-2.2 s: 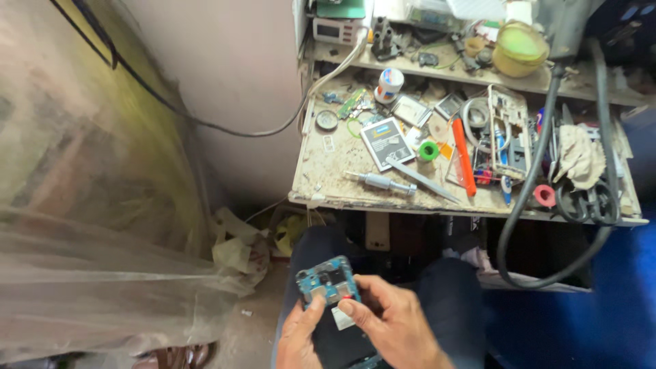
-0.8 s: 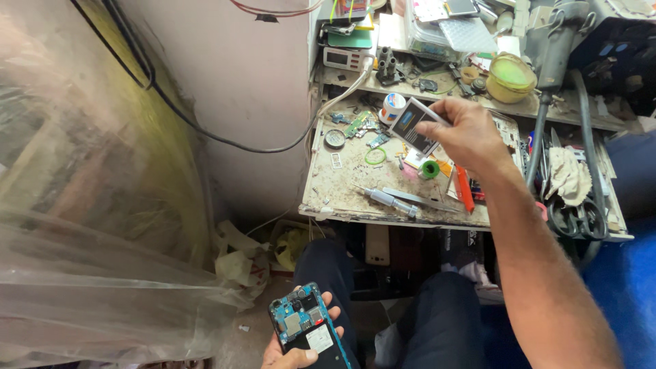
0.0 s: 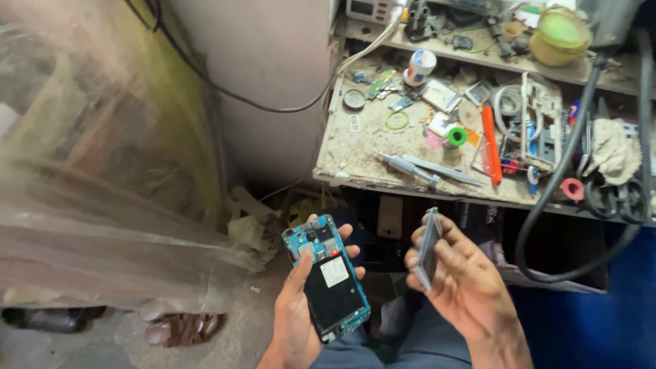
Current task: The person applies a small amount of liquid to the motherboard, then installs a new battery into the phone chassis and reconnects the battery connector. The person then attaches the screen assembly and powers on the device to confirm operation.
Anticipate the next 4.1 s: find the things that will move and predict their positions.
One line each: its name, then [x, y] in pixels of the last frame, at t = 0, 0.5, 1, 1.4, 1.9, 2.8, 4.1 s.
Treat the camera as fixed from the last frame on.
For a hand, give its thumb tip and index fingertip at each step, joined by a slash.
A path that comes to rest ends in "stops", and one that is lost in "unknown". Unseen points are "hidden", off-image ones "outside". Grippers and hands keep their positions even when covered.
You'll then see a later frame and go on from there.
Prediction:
opened smartphone with blue circuit board: [326, 279] [324, 268] [328, 275] [332, 281] [380, 311] [356, 313] [373, 338]
black and silver phone battery: [427, 249] [344, 303] [334, 293] [339, 296] [396, 313] [357, 306] [376, 332]
left hand: [303, 246]/[334, 223] [276, 243]/[336, 222] [330, 283]/[345, 232] [333, 286]/[345, 237] [328, 292]/[352, 286] [355, 315]/[345, 271] [373, 359]/[362, 297]
right hand: [445, 250]/[428, 221] [372, 325]/[356, 282] [354, 326]/[366, 282] [359, 313]/[359, 280] [411, 299]/[390, 286] [436, 130]/[438, 121] [379, 310]/[385, 303]

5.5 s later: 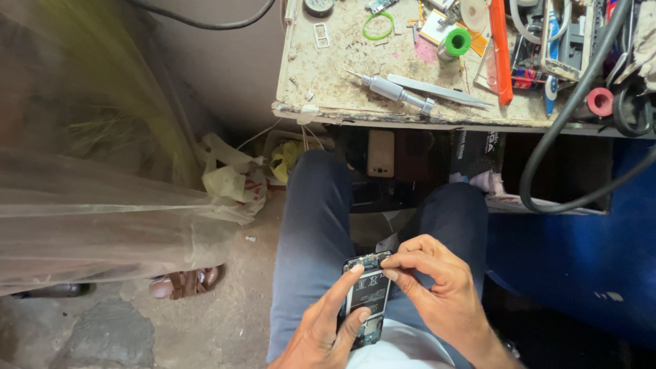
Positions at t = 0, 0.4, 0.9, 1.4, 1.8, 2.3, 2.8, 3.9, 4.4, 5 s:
opened smartphone with blue circuit board: [364, 300] [364, 302] [364, 303] [363, 302] [360, 299] [358, 298] [358, 299] [345, 282] stops
black and silver phone battery: [367, 295] [366, 298] [366, 298] [365, 296] [362, 291] [360, 291] [360, 291] [345, 268] stops
left hand: [366, 315]/[358, 270] [364, 315]/[356, 272] [366, 316]/[359, 274] [364, 315]/[354, 270] [359, 308]/[348, 263] [358, 307]/[346, 261] [358, 307]/[347, 261] [351, 278]/[351, 270] [349, 276]/[351, 273] [350, 279]/[353, 276]
right hand: [387, 277]/[385, 264] [393, 275]/[392, 253] [392, 267]/[386, 253] [388, 268]/[388, 253] [379, 273]/[380, 258] [371, 273]/[379, 257] [372, 270]/[379, 260] [364, 277]/[370, 264] [361, 276]/[356, 264] [359, 278]/[358, 268]

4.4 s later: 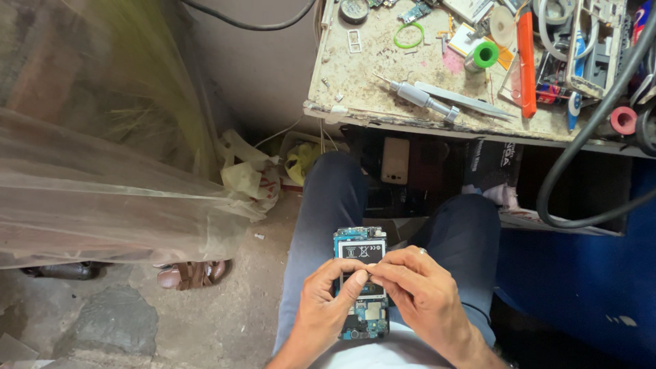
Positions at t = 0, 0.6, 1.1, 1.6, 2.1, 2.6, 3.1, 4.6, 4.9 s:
opened smartphone with blue circuit board: [361, 284] [364, 284] [356, 280] [350, 275] [364, 291] [367, 300] [365, 298] [369, 304] [370, 305]
black and silver phone battery: [362, 269] [365, 268] [356, 264] [351, 264] [365, 280] [369, 291] [367, 290] [370, 298] [372, 299]
left hand: [364, 277]/[366, 274] [365, 279]/[368, 277] [361, 281]/[357, 276] [361, 279]/[358, 273] [370, 295]/[346, 245] [366, 319]/[353, 251] [369, 320]/[356, 263] [366, 328]/[359, 271] [367, 330]/[364, 273]
right hand: [378, 277]/[374, 264] [375, 278]/[375, 269] [369, 281]/[370, 269] [370, 280]/[369, 276] [381, 269]/[383, 260] [366, 266]/[373, 257] [379, 262]/[378, 256] [394, 274]/[390, 260] [394, 276]/[393, 262]

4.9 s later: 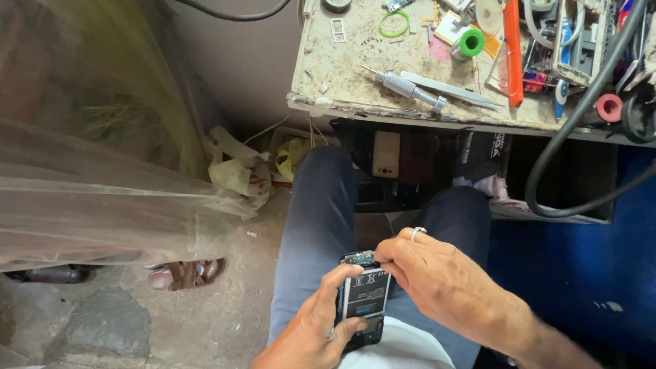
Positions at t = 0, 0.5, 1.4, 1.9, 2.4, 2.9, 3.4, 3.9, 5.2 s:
left hand: [361, 325]/[356, 268] [366, 319]/[363, 276] [365, 316]/[362, 275] [364, 316]/[361, 280] [361, 311]/[354, 268] [354, 286]/[354, 271] [350, 281]/[345, 250] [352, 282]/[348, 251] [353, 287]/[350, 256]
right hand: [386, 271]/[385, 256] [390, 281]/[388, 270] [392, 281]/[403, 246] [393, 268]/[389, 254] [385, 280]/[378, 259] [386, 281]/[381, 263] [381, 279]/[378, 252] [379, 282]/[382, 268] [391, 263]/[381, 255]

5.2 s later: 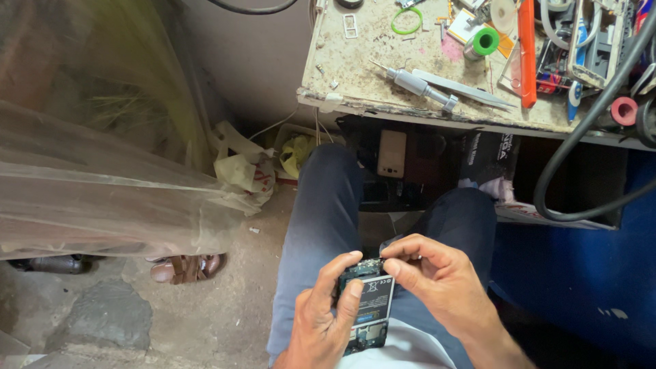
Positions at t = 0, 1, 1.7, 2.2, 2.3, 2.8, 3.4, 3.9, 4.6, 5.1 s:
black and silver phone battery: [370, 301] [361, 290] [359, 288] [361, 291] stops
left hand: [357, 287]/[354, 256] [344, 266]/[347, 245] [341, 262]/[347, 242] [346, 266]/[348, 245] [347, 269]/[348, 246] [363, 268]/[351, 252] [362, 260]/[352, 250] [361, 256]/[356, 248] stops
right hand: [396, 263]/[385, 256] [389, 250]/[373, 243] [384, 245]/[370, 240] [375, 251]/[367, 243] [376, 252]/[367, 245] [378, 257]/[369, 251] [383, 251]/[368, 246] [382, 246]/[366, 242] [382, 251]/[368, 243] [382, 253]/[369, 244]

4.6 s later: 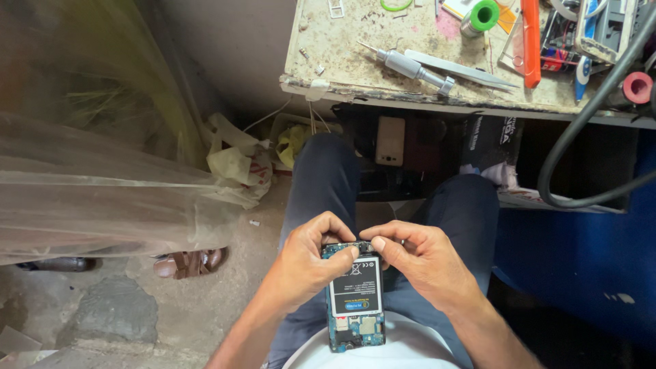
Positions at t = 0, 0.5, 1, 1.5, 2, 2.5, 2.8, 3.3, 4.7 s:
left hand: [356, 252]/[352, 244] [358, 251]/[352, 243] [356, 258]/[353, 248] [352, 262]/[341, 230] [349, 276]/[327, 238] [351, 285]/[328, 242] [354, 288]/[327, 242] [352, 287]/[329, 240] [343, 276]/[349, 270]
right hand: [377, 244]/[363, 236] [377, 246]/[364, 237] [380, 251]/[369, 233] [377, 266]/[373, 254] [374, 262]/[374, 241] [377, 265]/[375, 240] [381, 263]/[376, 244] [390, 265]/[381, 251] [373, 276]/[367, 247]

